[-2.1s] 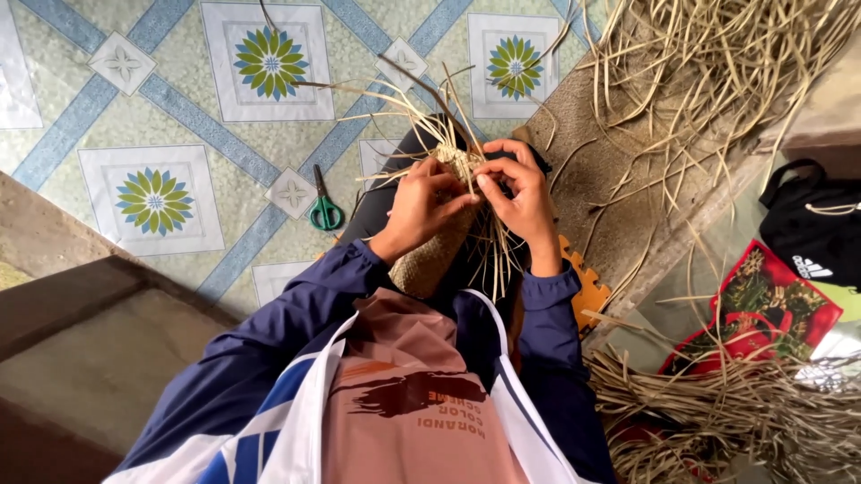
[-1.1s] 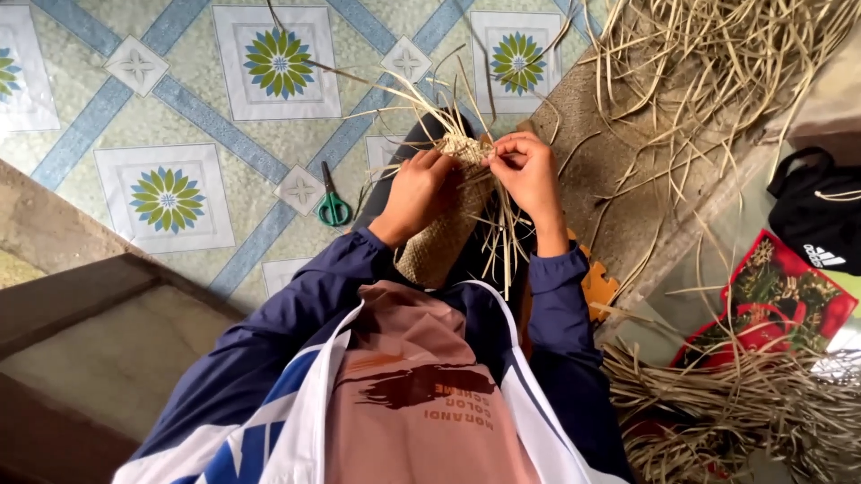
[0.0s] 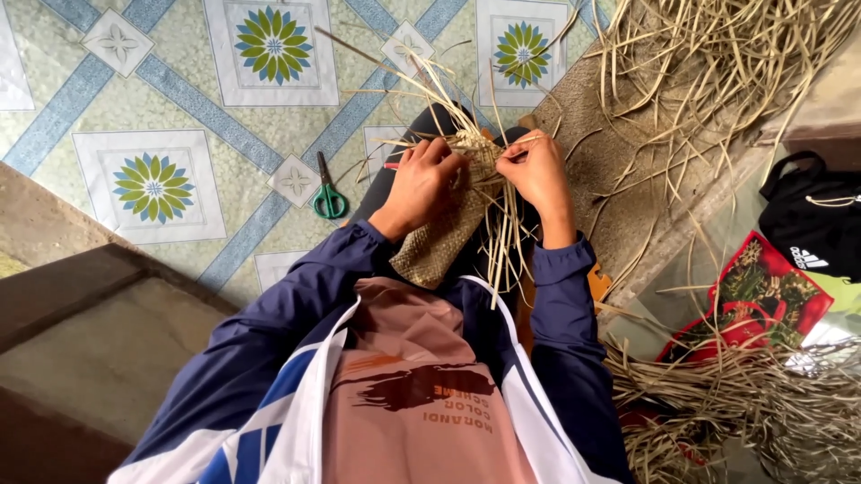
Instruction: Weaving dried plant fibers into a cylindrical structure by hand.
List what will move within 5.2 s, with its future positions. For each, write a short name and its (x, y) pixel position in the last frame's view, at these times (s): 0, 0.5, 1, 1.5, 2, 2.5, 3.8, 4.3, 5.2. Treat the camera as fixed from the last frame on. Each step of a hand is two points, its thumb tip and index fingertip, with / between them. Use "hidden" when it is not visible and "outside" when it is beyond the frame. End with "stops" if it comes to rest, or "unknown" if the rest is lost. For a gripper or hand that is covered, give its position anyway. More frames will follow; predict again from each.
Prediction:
woven fiber cylinder: (441, 226) (444, 225) (448, 228) (446, 228) (446, 228) (451, 227) (461, 225) (458, 231) (446, 216)
thin pink weaving tool: (393, 165) hidden hidden hidden hidden hidden hidden hidden (408, 258)
left hand: (463, 174)/(464, 166) (494, 167)/(491, 164) (482, 168)/(476, 168) (477, 169)/(467, 176) (473, 164)/(455, 174) (470, 161)/(461, 173) (467, 195)/(459, 191) (482, 188)/(480, 184) (390, 176)/(408, 198)
right hand: (504, 162)/(507, 160) (492, 170)/(504, 168) (487, 174)/(495, 177) (488, 178)/(488, 174) (480, 171)/(480, 171) (483, 175)/(494, 172) (498, 186)/(502, 172) (474, 181)/(474, 177) (474, 162)/(471, 156)

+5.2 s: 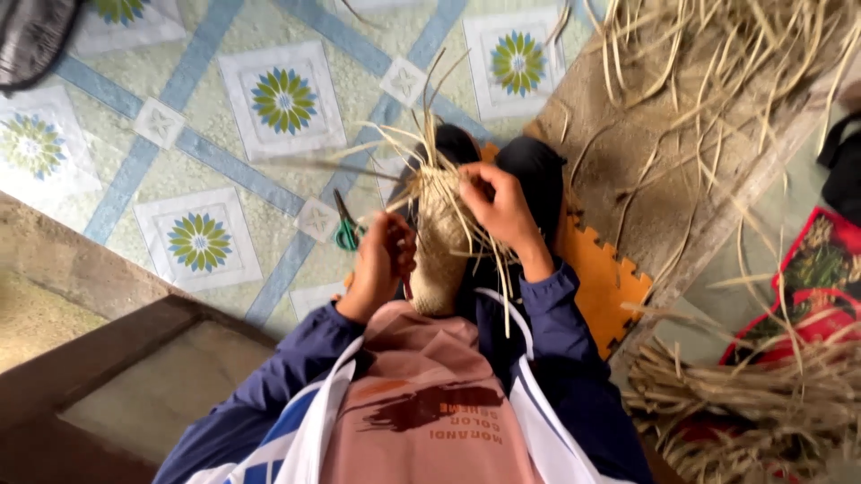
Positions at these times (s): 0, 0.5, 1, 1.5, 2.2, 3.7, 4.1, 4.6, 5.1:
woven fiber cylinder: (439, 239) (430, 295) (422, 291) (426, 292) (432, 246) (440, 253) (445, 250) (446, 260) (451, 265)
thin pink weaving tool: (406, 282) hidden hidden hidden (359, 241) hidden hidden (368, 253) hidden
left hand: (380, 209)/(401, 226) (437, 246)/(425, 205) (421, 243)/(407, 237) (426, 237)/(412, 233) (436, 205)/(451, 198) (439, 203)/(453, 202) (446, 205)/(451, 201) (455, 211)/(448, 183) (461, 215)/(472, 196)
right hand: (457, 184)/(456, 179) (455, 215)/(451, 205) (450, 230)/(442, 215) (449, 232)/(440, 214) (470, 192)/(464, 175) (469, 209)/(466, 195) (466, 209)/(462, 193) (465, 202)/(470, 194) (475, 179)/(474, 168)

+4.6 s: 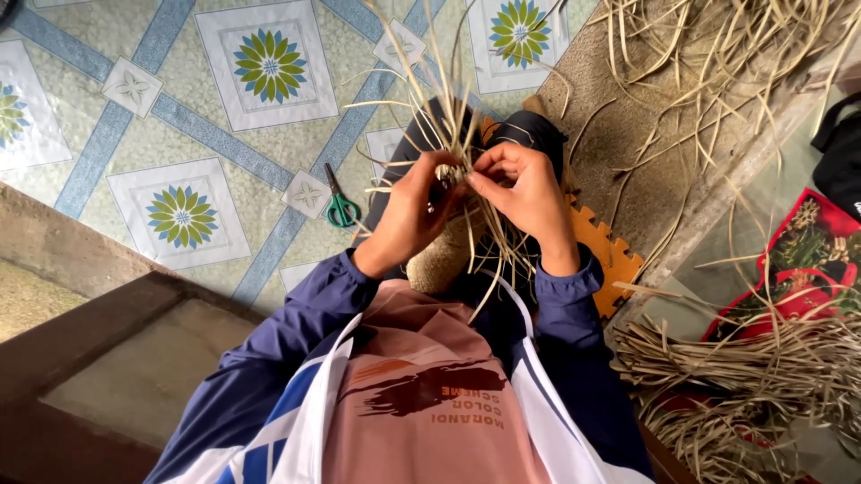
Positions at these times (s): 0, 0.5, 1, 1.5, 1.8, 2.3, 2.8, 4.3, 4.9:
woven fiber cylinder: (448, 242) (454, 247) (454, 254) (451, 246) (453, 244) (447, 234) (443, 229) stops
thin pink weaving tool: (366, 234) hidden hidden hidden (389, 210) hidden hidden hidden hidden
left hand: (462, 190)/(455, 159) (468, 194)/(481, 174) (469, 200)/(483, 181) (469, 189)/(475, 181) (461, 189)/(479, 179) (454, 177)/(461, 163) (445, 157)/(454, 156) (439, 172)/(437, 164) (450, 160)/(448, 159)
right hand: (469, 179)/(473, 170) (480, 155)/(479, 142) (493, 102)/(484, 90) (480, 190)/(476, 187) (472, 167)/(466, 168) (501, 160)/(500, 157) (486, 140)/(487, 138) (474, 131)/(485, 134) (462, 161)/(454, 119)

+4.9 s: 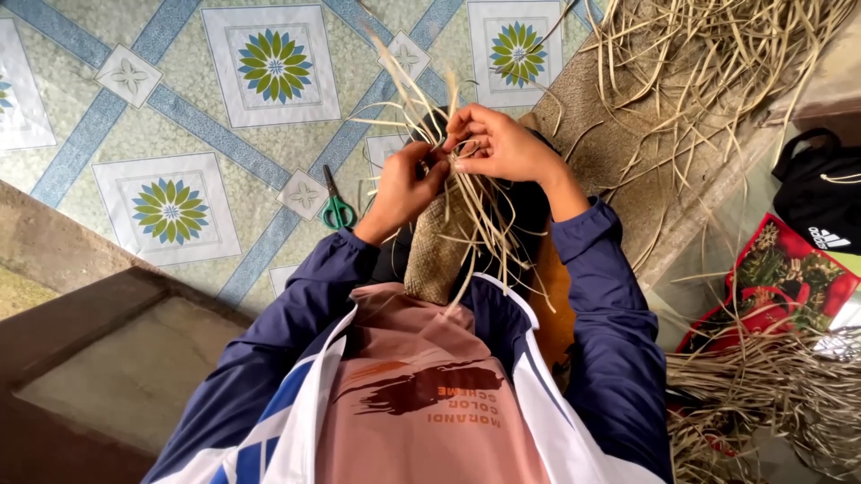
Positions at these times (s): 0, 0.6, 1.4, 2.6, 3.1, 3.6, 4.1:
left hand: (446, 167)/(443, 166) (449, 173)/(451, 171) (428, 182)/(431, 185) (422, 190)/(425, 192) (409, 194)/(410, 196) (398, 190)/(401, 191) (401, 194)/(403, 196)
right hand: (457, 168)/(451, 128) (453, 144)/(458, 143) (460, 169)/(461, 144) (461, 173)/(467, 167) (470, 178)/(471, 163) (471, 177)/(473, 160) (468, 166)/(463, 167)

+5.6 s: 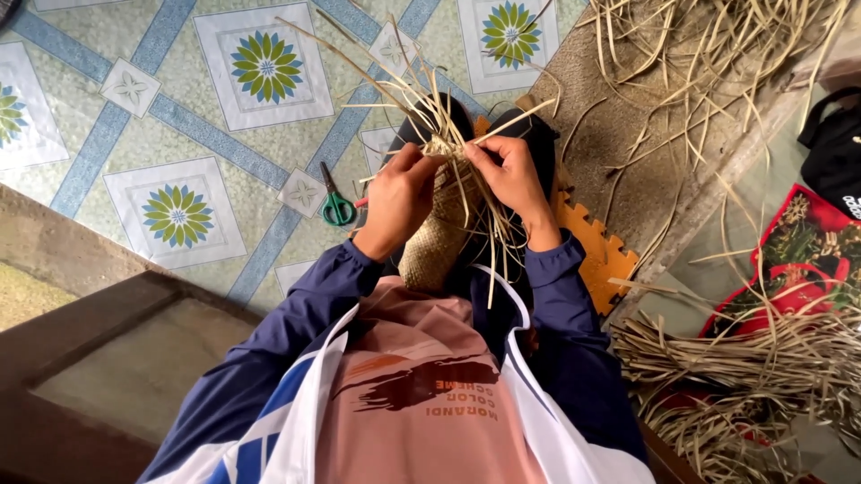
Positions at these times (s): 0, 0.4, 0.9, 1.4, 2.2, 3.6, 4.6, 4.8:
left hand: (436, 164)/(444, 165) (438, 166)/(447, 166) (442, 167)/(449, 167) (446, 159)/(443, 156) (446, 159)/(449, 157) (464, 145)/(458, 138) (461, 153)/(461, 154) (461, 152)/(460, 158)
right hand: (466, 146)/(460, 156) (464, 146)/(459, 155) (465, 147)/(458, 157) (487, 125)/(481, 107) (477, 149)/(476, 150) (486, 145)/(488, 143) stops

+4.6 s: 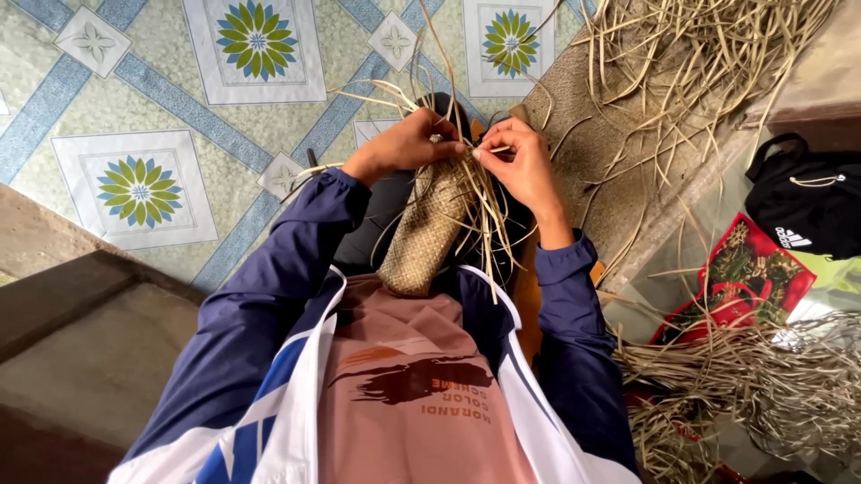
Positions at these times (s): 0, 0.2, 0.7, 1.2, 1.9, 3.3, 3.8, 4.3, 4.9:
thin pink weaving tool: hidden hidden hidden hidden (362, 196) (379, 184) (375, 181) (376, 178) hidden
left hand: (460, 154)/(458, 155) (460, 153)/(457, 158) (462, 155)/(458, 164) (440, 130)/(412, 112) (435, 169)/(450, 168) (443, 164)/(453, 148) (440, 149)/(442, 156) (439, 147)/(435, 158) (431, 176)/(429, 157)
right hand: (479, 154)/(481, 149) (478, 153)/(481, 150) (478, 156)/(482, 155) (475, 155)/(479, 152) (467, 160)/(477, 156) (466, 146)/(469, 138) (470, 139)/(466, 134) (467, 137)/(469, 126) (454, 142)/(462, 130)

